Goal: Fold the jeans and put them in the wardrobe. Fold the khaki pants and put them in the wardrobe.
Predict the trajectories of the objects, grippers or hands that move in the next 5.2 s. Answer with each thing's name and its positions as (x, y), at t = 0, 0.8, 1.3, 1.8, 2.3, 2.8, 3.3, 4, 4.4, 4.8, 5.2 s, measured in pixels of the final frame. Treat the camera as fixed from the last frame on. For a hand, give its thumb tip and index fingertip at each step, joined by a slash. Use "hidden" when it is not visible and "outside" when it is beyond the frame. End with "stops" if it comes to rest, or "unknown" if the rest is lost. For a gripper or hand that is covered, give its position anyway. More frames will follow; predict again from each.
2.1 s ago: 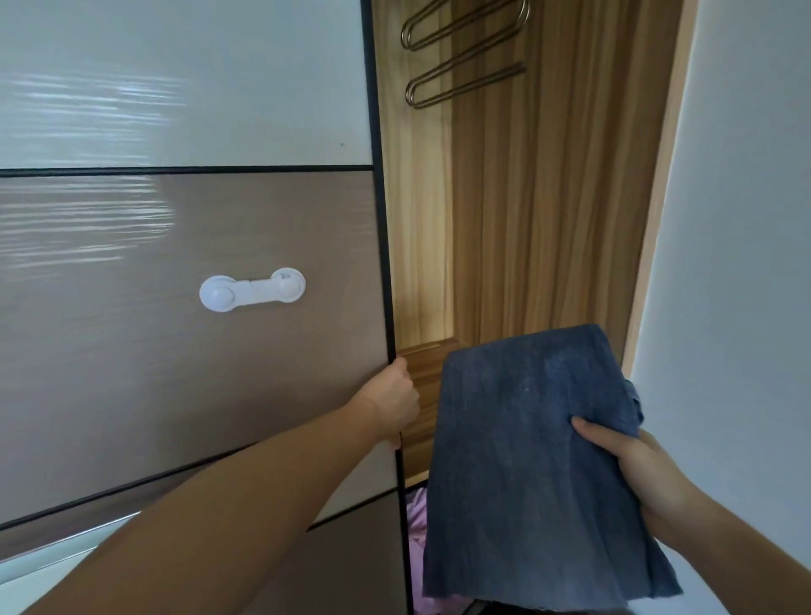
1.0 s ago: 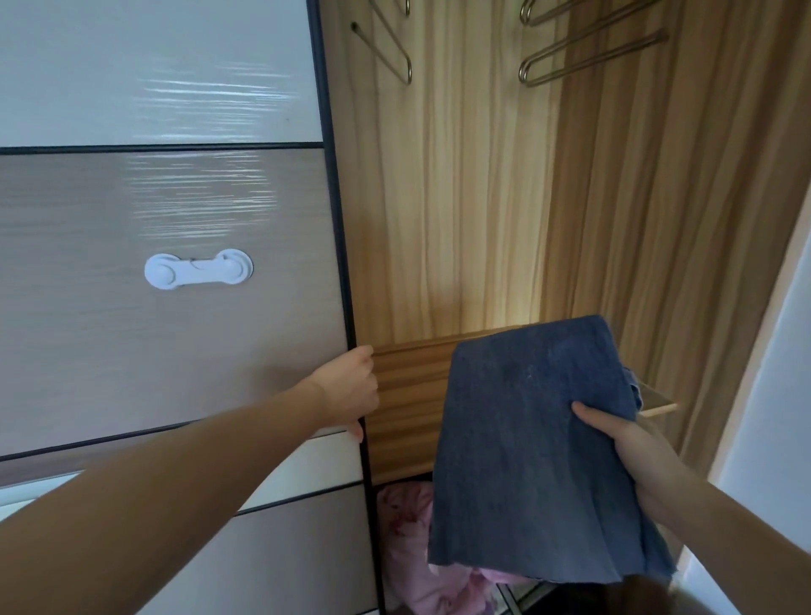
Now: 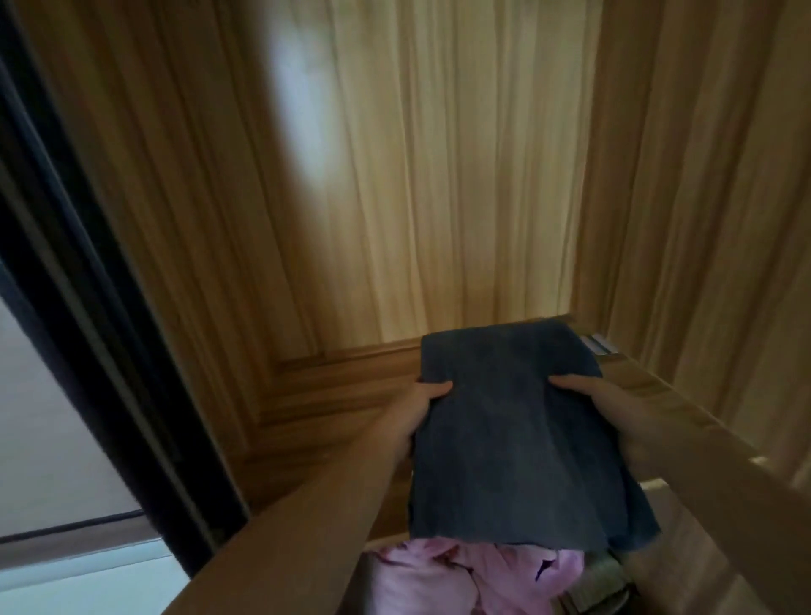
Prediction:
folded blue jeans: (520, 437) (445, 388) (446, 395) (458, 379) (415, 393) (415, 393) hidden hidden hidden hidden hidden
left hand: (458, 385)/(460, 389) (394, 366)/(399, 360) (397, 373)/(391, 370) (441, 352)/(434, 333) (555, 400)/(555, 380) unknown
right hand: (538, 380)/(541, 398) (461, 347)/(471, 352) (469, 367)/(472, 366) (511, 344)/(524, 330) (700, 432)/(742, 423) unknown

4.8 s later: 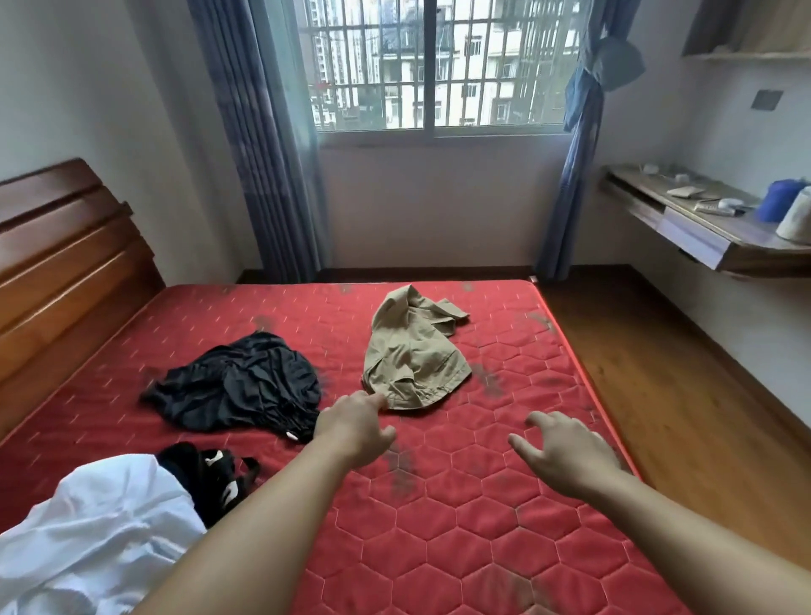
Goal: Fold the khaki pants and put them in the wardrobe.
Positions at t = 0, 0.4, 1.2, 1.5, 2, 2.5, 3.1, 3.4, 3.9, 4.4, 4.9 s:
khaki pants: (413, 351) (413, 351) (421, 359) (419, 354) (423, 402) (453, 380) (476, 321) (441, 327) (462, 328) (428, 318) (405, 316)
left hand: (395, 423)/(390, 399) (386, 387)/(381, 372) (397, 415)/(386, 399) (393, 400)/(385, 398) (407, 459)/(397, 463) (430, 369)/(436, 372) (473, 169)/(489, 170) (431, 182)/(451, 182) (491, 158)/(490, 156) (430, 129)/(422, 127) (401, 139)/(390, 131)
right hand: (507, 431)/(522, 415) (458, 378)/(470, 371) (425, 407)/(423, 398) (421, 399)/(424, 396) (437, 458)/(437, 456) (485, 325)/(476, 321) (522, 255)/(530, 253) (554, 245)/(547, 252) (484, 127)/(482, 118) (519, 274)/(490, 308) (444, 308)/(451, 318)

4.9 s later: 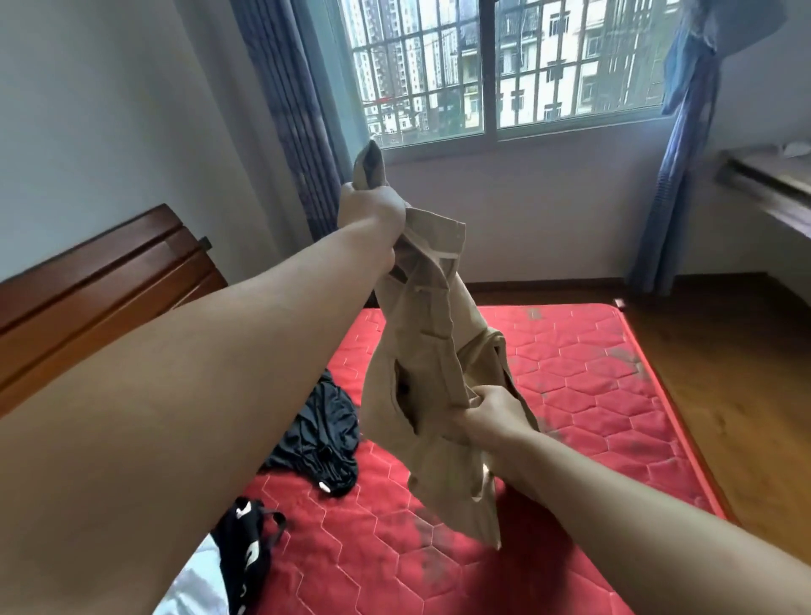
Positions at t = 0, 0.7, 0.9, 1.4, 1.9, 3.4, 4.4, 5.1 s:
khaki pants: (433, 374) (489, 233) (486, 123) (486, 366) (506, 512) (534, 586) (542, 526) (509, 530)
left hand: (376, 199)/(369, 187) (375, 100)/(370, 53) outside (424, 319)/(417, 319) (424, 597)/(412, 583) (429, 598)/(418, 580) (421, 471)/(418, 451) (420, 476)/(419, 459)
right hand: (442, 408)/(455, 418) (536, 39)/(533, 28) outside (533, 325)/(528, 322) (558, 607)/(553, 613) outside/(481, 580) (425, 436)/(425, 433) (431, 404)/(446, 415)

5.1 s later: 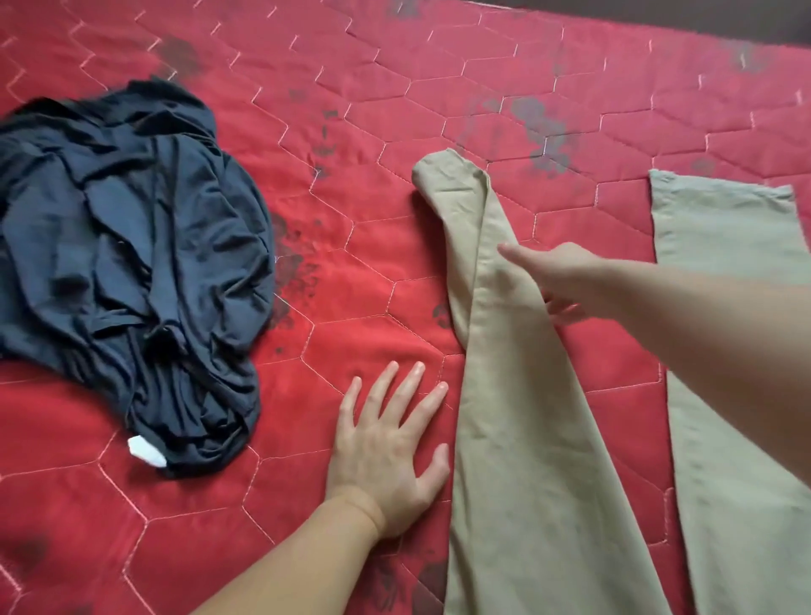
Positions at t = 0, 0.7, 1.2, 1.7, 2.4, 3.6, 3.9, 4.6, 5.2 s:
khaki pants: (558, 482) (560, 465) (583, 441) (587, 495) (587, 495) (587, 495) (587, 495) (550, 531) (511, 480)
left hand: (441, 451)/(439, 391) (441, 451)/(441, 390) (441, 451)/(441, 389) (439, 450)/(439, 388) (428, 470)/(424, 416) outside outside unknown
right hand: (493, 250)/(530, 288) (485, 263)/(498, 263) (552, 221)/(568, 254) (471, 302)/(492, 254) (484, 577)/(497, 497) outside outside unknown

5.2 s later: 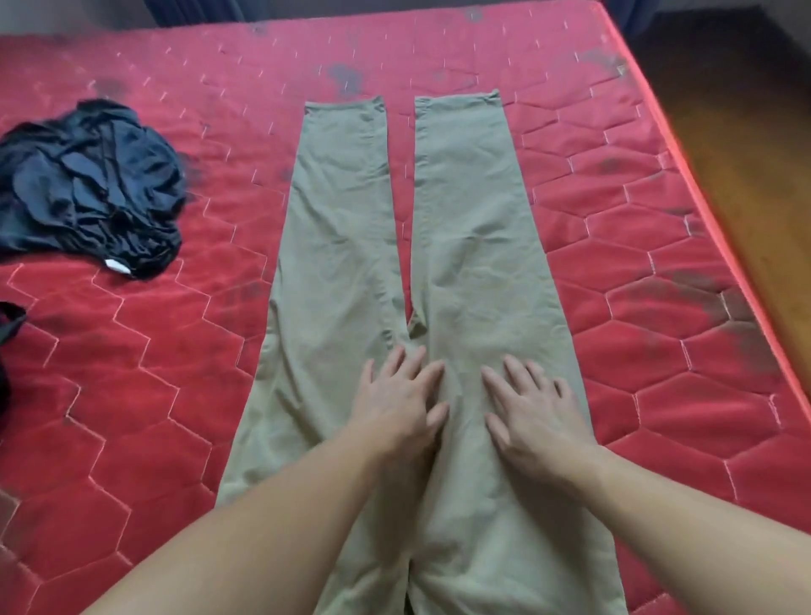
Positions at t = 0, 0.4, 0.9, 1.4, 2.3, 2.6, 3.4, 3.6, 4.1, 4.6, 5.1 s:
khaki pants: (418, 349) (418, 349) (418, 349) (457, 315) (430, 376) (417, 386) (444, 391) (444, 391) (444, 391) (444, 391) (407, 319)
left hand: (447, 399)/(443, 355) (439, 260)/(433, 233) (437, 177)/(429, 154) (435, 182)/(430, 160) (422, 246)/(423, 236) (456, 290)/(433, 294) (450, 371)/(441, 335) (440, 363)/(439, 332) (437, 373)/(439, 333) (356, 263)/(353, 241) (321, 211)/(314, 187)
right hand: (482, 408)/(481, 361) (464, 275)/(470, 238) (448, 164)/(466, 142) (462, 115)/(465, 94) (489, 247)/(476, 239) (488, 293)/(475, 287) (458, 340)/(459, 319) (439, 305)/(444, 287) (445, 235)/(455, 208) (395, 252)/(395, 226) (368, 157)/(377, 155)

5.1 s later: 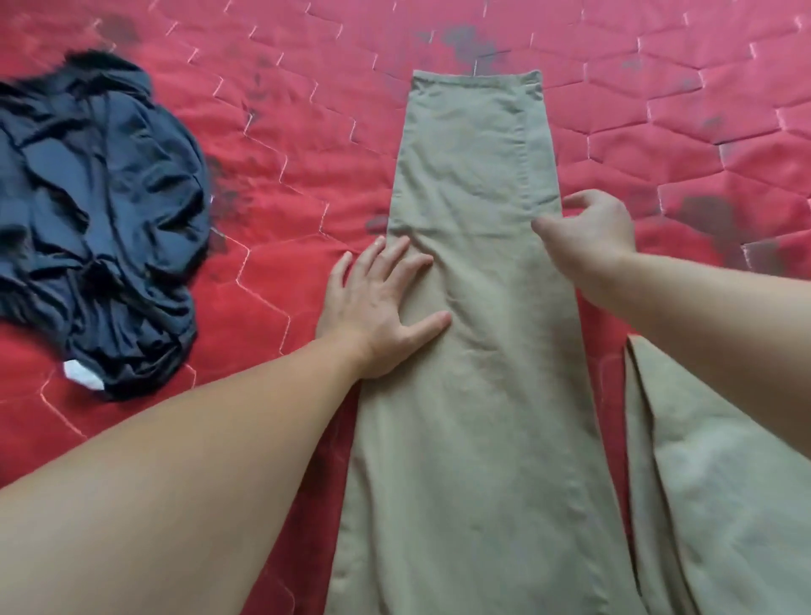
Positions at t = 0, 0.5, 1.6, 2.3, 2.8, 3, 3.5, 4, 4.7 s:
khaki pants: (520, 444) (503, 365) outside outside outside outside outside outside outside
left hand: (447, 314)/(429, 255) (427, 265)/(425, 215) (402, 480)/(380, 478) outside outside outside outside unknown
right hand: (536, 216)/(544, 210) (498, 108)/(506, 99) (592, 578)/(596, 582) outside outside outside unknown

